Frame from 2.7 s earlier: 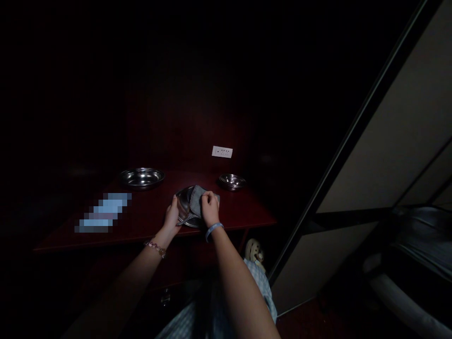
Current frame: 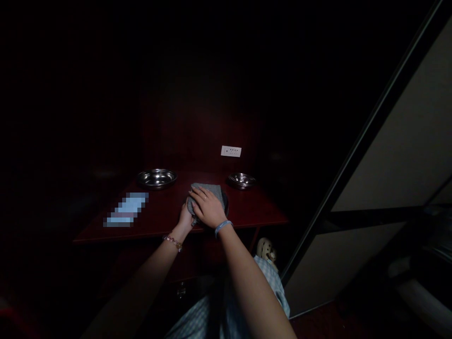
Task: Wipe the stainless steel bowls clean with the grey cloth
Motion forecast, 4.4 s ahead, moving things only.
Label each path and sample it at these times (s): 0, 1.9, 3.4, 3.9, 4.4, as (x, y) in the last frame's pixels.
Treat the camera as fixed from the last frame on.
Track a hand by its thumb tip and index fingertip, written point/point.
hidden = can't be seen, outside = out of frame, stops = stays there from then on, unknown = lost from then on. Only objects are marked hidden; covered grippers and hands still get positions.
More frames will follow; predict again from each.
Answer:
large stainless steel bowl: (208, 204) (205, 201) (210, 185) (214, 191) (217, 194)
grey cloth: (208, 197) (208, 201) (216, 205) (224, 205) (233, 200)
left hand: (190, 198)/(195, 195) (188, 189)/(204, 193) (210, 200)/(209, 199) (208, 204)/(209, 203) (206, 201)/(204, 198)
right hand: (191, 203)/(186, 193) (197, 213)/(195, 193) (215, 196)/(220, 194) (225, 195)/(227, 192) (234, 192)/(236, 188)

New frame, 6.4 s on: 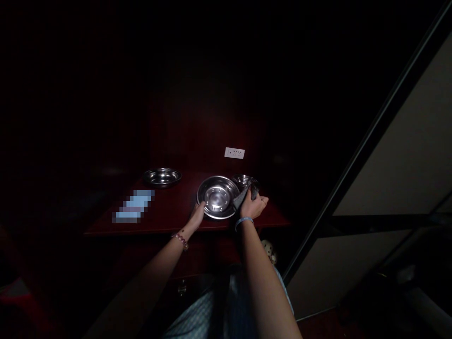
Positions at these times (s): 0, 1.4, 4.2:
grey cloth: (246, 193) (213, 201) hidden
right hand: (250, 188)/(249, 191) (213, 203)/(207, 201) (251, 188)/(251, 190)

